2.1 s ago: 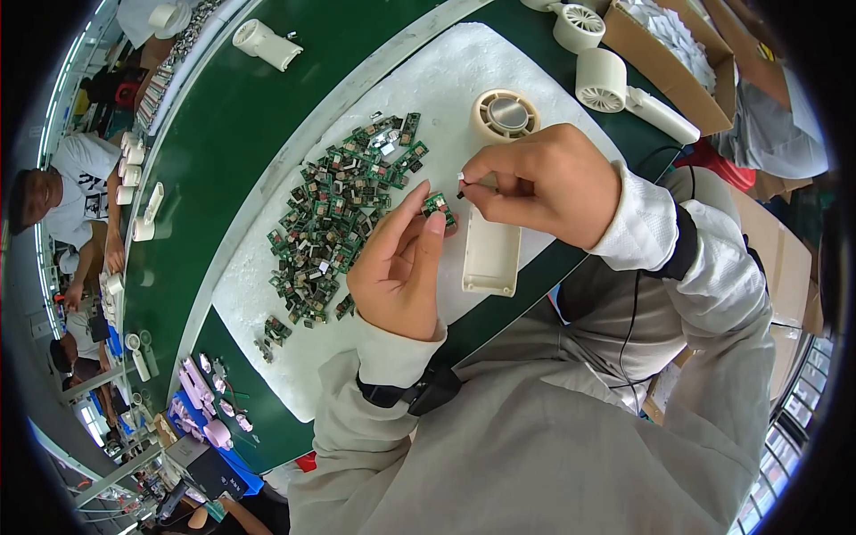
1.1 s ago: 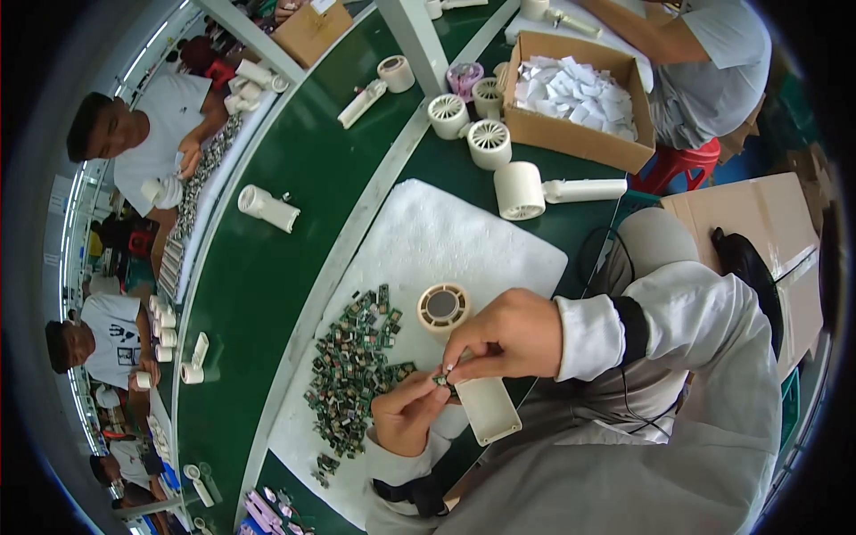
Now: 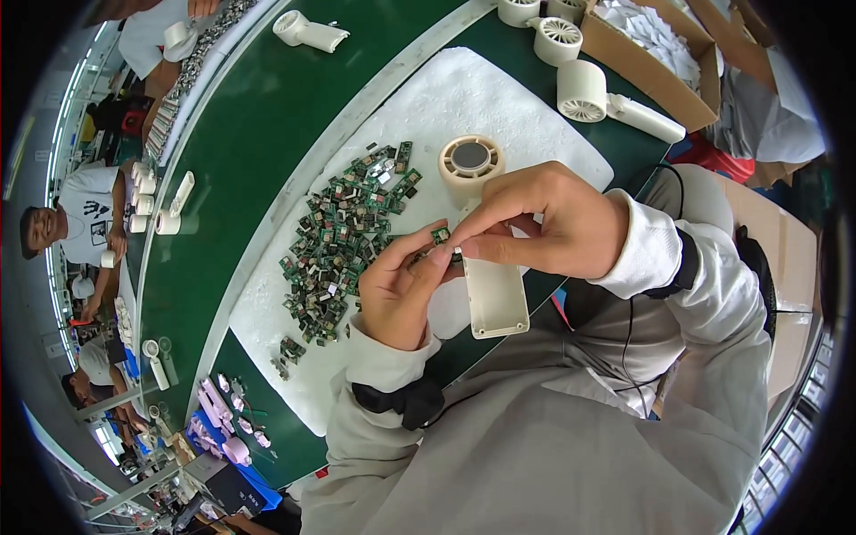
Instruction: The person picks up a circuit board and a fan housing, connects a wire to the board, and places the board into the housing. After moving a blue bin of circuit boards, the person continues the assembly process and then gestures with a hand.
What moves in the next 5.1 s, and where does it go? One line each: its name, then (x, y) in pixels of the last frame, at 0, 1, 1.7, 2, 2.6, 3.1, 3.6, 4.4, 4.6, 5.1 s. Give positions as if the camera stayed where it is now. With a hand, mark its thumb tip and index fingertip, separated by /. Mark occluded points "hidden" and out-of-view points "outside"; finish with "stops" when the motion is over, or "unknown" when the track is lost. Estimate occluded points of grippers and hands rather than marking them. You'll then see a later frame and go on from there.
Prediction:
cream fan housing: (487, 254) (487, 248) (415, 41) (284, 31) stops
cream fan housing: (309, 32) (309, 32) (309, 32) (309, 32) outside outside (417, 9) outside outside outside
cream fan housing: (174, 206) (174, 206) (174, 206) (174, 206) (174, 206) (174, 206) (174, 206) (174, 206) (174, 206) (181, 159)
small green circuit board: (440, 237) (449, 241) (275, 115) (216, 79) stops
small green circuit board: hidden hidden hidden (451, 245) (427, 238) (430, 249) (432, 249) (444, 252) (454, 248) (466, 253)
left hand: (440, 254)/(441, 225) (445, 264)/(442, 231) (435, 258)/(422, 239) (455, 256)/(443, 230) (453, 260)/(440, 232) (447, 261)/(437, 234) (449, 255)/(438, 230) (459, 254)/(446, 230) (467, 255)/(447, 231) (478, 261)/(459, 240)
right hand: (479, 259)/(459, 246) (469, 263)/(468, 246) (401, 14)/(397, 22) outside (377, 28)/outside outside (442, 23)/(452, 30) (313, 39)/(311, 6) (284, 86)/(281, 54) (266, 126)/(288, 90)

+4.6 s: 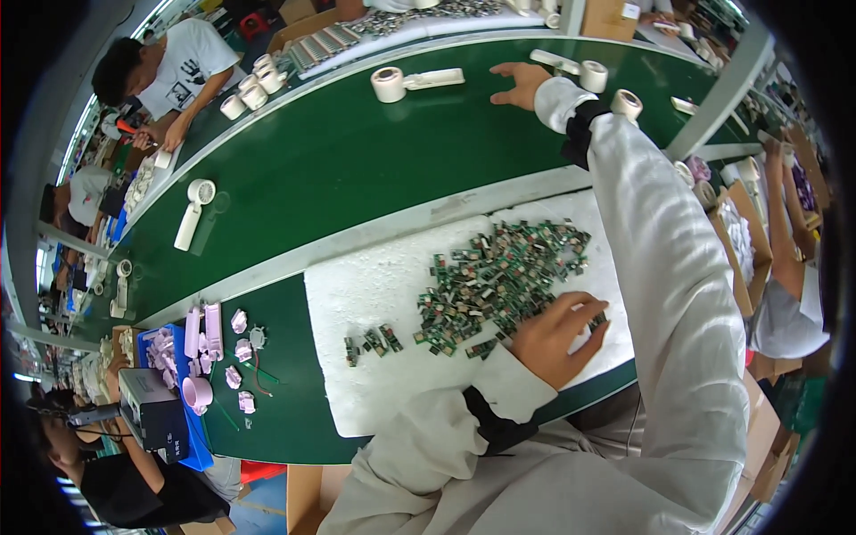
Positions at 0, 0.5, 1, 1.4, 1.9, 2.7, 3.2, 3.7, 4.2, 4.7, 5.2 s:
cream fan housing: (412, 82) (452, 93) (648, 254) (627, 292) (611, 291) (630, 310) (632, 313) (599, 304) (600, 303) (604, 309) (608, 310)
small green circuit board: (597, 321) (600, 328) (570, 306) (583, 287) (594, 299) (602, 305) (617, 314) (574, 286) (572, 285) (580, 292) (583, 290)
left hand: (599, 330)/(602, 307) (601, 339)/(605, 317) (578, 317)/(587, 291) (591, 300)/(586, 268) (594, 314)/(594, 288) (590, 320)/(598, 296) (599, 329)/(617, 308) (573, 299)/(569, 273) (572, 299)/(568, 273) (579, 307)/(574, 275) (581, 307)/(578, 274)
right hand: (487, 102)/(493, 72) (452, 120)/(477, 105) (643, 286)/(663, 296) (628, 306)/(634, 280) (609, 312)/(606, 295) (622, 315)/(618, 303) (622, 325)/(625, 315) (607, 315)/(602, 291) (600, 314)/(601, 302) (612, 288)/(611, 282) (610, 300)/(608, 290)

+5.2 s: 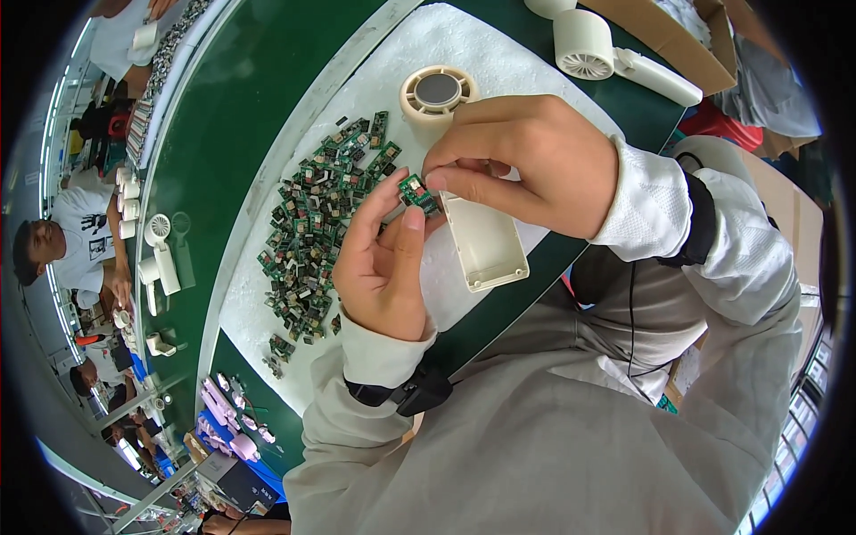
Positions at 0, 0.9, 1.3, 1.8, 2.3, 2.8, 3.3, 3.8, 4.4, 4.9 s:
cream fan housing: (467, 194) (476, 196) (501, 212) (501, 223) (444, 214) (451, 228) (315, 34) outside stops
cream fan housing: (615, 60) (615, 60) (615, 60) (615, 60) (615, 60) (615, 60) (615, 60) (615, 60) (522, 128) (456, 158)
small green circuit board: (413, 190) (426, 196) (441, 218) (469, 226) (446, 206) (445, 201) outside hidden hidden hidden
small green circuit board: hidden hidden hidden hidden hidden hidden hidden hidden (440, 207) (430, 234)
left hand: (416, 217)/(399, 172) (428, 223)/(417, 183) (433, 241)/(429, 208) (459, 248)/(467, 220) (438, 229)/(428, 193) (444, 234)/(417, 190) (418, 219)/(387, 179) (436, 233)/(442, 207) (425, 229)/(434, 200) (417, 240)/(411, 212)
right hand: (454, 182)/(445, 168) (472, 190)/(462, 178) (475, 215)/(466, 200) (488, 232)/(479, 208) (471, 212)/(454, 190) (484, 197)/(470, 187) outside (602, 91)/(561, 22) (482, 95)/(514, 43) (418, 139)/(482, 70)

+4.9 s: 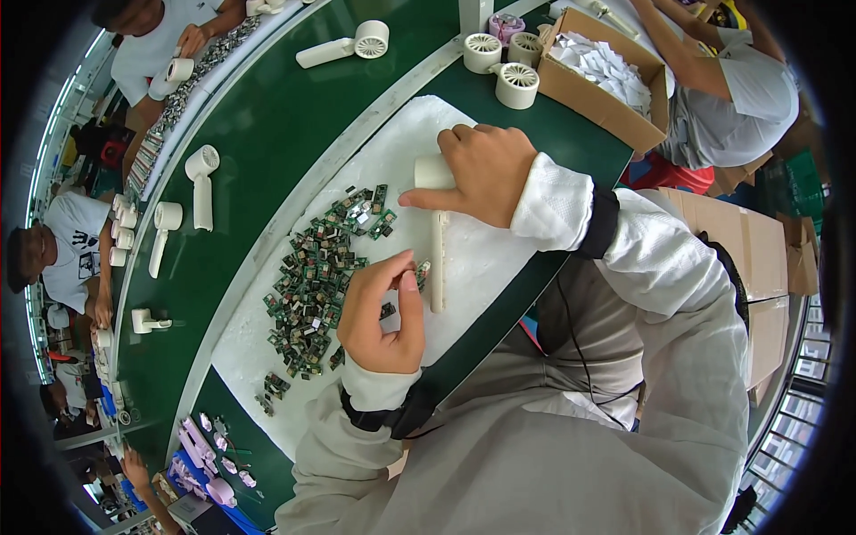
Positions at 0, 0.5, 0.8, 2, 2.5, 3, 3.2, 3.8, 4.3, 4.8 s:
cream fan housing: (437, 221) (437, 210) (441, 252) stops
small green circuit board: (420, 274) (462, 289) (466, 291) (452, 285) (441, 278) (394, 258) (401, 260) (410, 276) (404, 270) (396, 267)
left hand: (410, 280)/(407, 256) (448, 293)/(463, 276) (452, 295)/(465, 276) (442, 286)/(450, 270) (431, 279)/(433, 258) (411, 269)/(389, 244) (416, 269)/(394, 249) (421, 277)/(408, 262) (424, 272)/(404, 257) (412, 267)/(394, 251)
right hand: (410, 204)/(459, 151) (413, 180)/(432, 148) (453, 241)/(440, 225) (435, 222)/(422, 211) (423, 222)/(423, 209) (432, 261)/(431, 251) (435, 262)/(433, 249) (438, 274)/(433, 259) (432, 272)/(434, 258) (440, 266)/(423, 255)

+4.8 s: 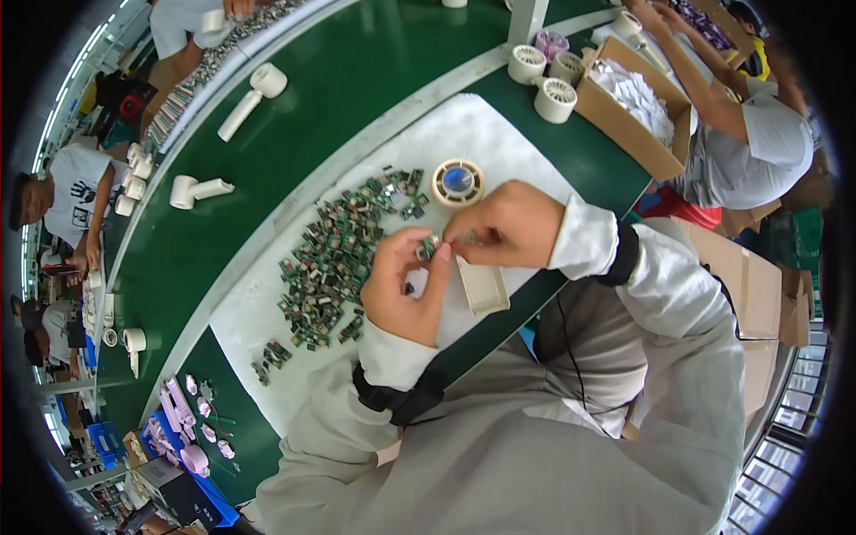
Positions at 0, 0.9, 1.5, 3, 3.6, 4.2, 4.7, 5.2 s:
cream fan housing: (472, 243) (484, 241) (486, 242) (471, 245) (501, 131) (455, 42) stops
cream fan housing: (254, 98) (254, 98) (254, 98) (254, 98) (254, 98) (254, 98) (326, 37) (405, 48)
small green circuit board: (428, 247) (444, 232) (451, 237) (443, 234) hidden hidden hidden hidden
left hand: (444, 250)/(428, 232) (442, 254)/(439, 227) (448, 260)/(449, 237) (434, 258)/(432, 230) (449, 268)/(447, 237) (473, 271)/(476, 241) (508, 253)/(502, 225) (501, 258)/(498, 242)
right hand: (469, 254)/(453, 242) (473, 236)/(462, 226) (472, 237)/(462, 225) (468, 245)/(464, 233) (501, 102)/(493, 103) (357, 50)/(355, 45) (373, 22)/(358, 16) (478, 67)/(484, 41)

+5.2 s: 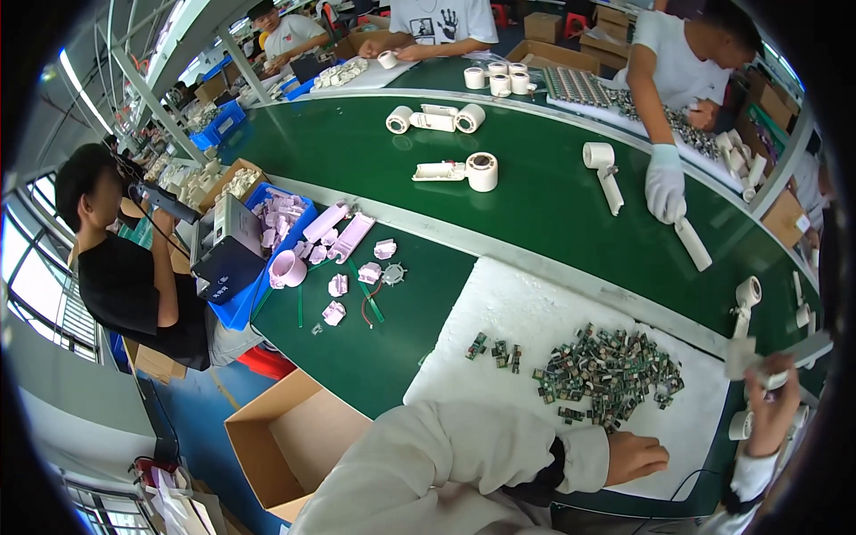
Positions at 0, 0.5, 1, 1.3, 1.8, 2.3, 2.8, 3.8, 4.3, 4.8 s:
cream fan housing: (773, 361) (678, 441) (663, 451) (663, 451) (663, 451) (663, 451) (663, 451) (651, 458) stops
small green circuit board: hidden (635, 442) (607, 475) (608, 479) (651, 420) (634, 428) (634, 434) (643, 437) (646, 422) (643, 422)
left hand: (651, 469)/(660, 460) (647, 432)/(648, 430) (621, 464)/(625, 462) (622, 468)/(625, 466) (646, 431)/(655, 412) (628, 443)/(644, 418) (628, 443)/(643, 427) (643, 448)/(656, 431) (638, 432)/(654, 415) (632, 428)/(644, 416)
right hand: (753, 371)/(768, 364) (649, 482)/(663, 463) (639, 457)/(643, 445) (650, 451)/(656, 442) (647, 443)/(654, 436) (643, 449)/(650, 442) (642, 457)/(649, 449) (649, 456)/(654, 449) (654, 445)/(657, 435) (654, 444)/(656, 433)

